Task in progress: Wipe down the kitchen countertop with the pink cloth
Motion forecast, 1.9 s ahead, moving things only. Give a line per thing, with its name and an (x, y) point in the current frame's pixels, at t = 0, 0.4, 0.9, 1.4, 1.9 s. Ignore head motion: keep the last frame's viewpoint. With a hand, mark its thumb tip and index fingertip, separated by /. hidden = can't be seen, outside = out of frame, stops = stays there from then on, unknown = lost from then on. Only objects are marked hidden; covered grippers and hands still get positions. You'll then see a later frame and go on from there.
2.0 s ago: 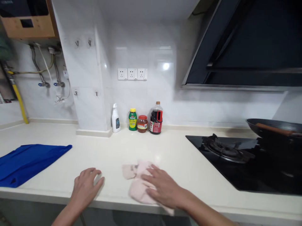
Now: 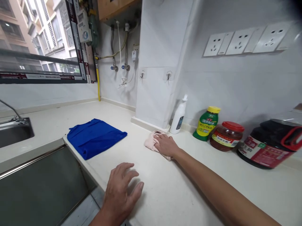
pink cloth: (154, 142) (142, 140) (105, 157) (91, 178) outside
left hand: (137, 183)/(138, 177) (128, 180)/(132, 176) (110, 199)/(115, 184) outside (116, 199)/(119, 187)
right hand: (156, 144)/(153, 139) (142, 142)/(141, 138) (103, 164)/(107, 156) (85, 195)/(88, 175) outside

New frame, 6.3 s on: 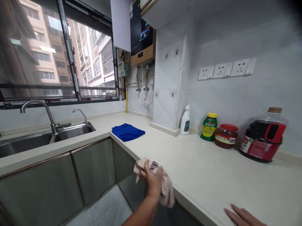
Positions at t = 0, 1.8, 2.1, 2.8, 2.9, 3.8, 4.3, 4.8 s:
pink cloth: (155, 179) hidden (200, 215) (153, 172) (152, 161) outside outside (223, 218)

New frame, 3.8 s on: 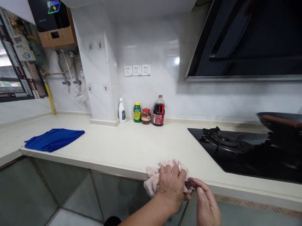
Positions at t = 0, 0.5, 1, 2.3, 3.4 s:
pink cloth: (163, 178) (146, 174) (142, 171) (241, 160) (211, 172)
left hand: (187, 193)/(185, 173) (138, 163)/(139, 157) (129, 151)/(128, 151) (131, 155)/(129, 152) (130, 155)/(129, 154)
right hand: (195, 187)/(191, 180) (142, 191)/(142, 167) (146, 175)/(145, 167) (237, 163)/(249, 164) (216, 175)/(220, 173)

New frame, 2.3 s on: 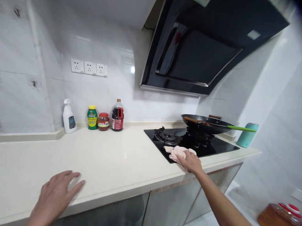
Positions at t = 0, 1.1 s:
pink cloth: (178, 153) (162, 170)
right hand: (177, 156)/(182, 154) (166, 172)/(168, 168)

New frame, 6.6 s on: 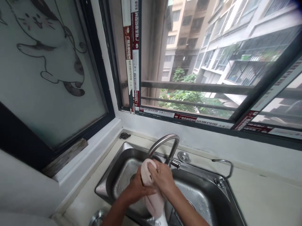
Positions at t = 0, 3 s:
pink cloth: (151, 187) (154, 177)
right hand: (149, 163)/(151, 171) (172, 163)/(173, 156)

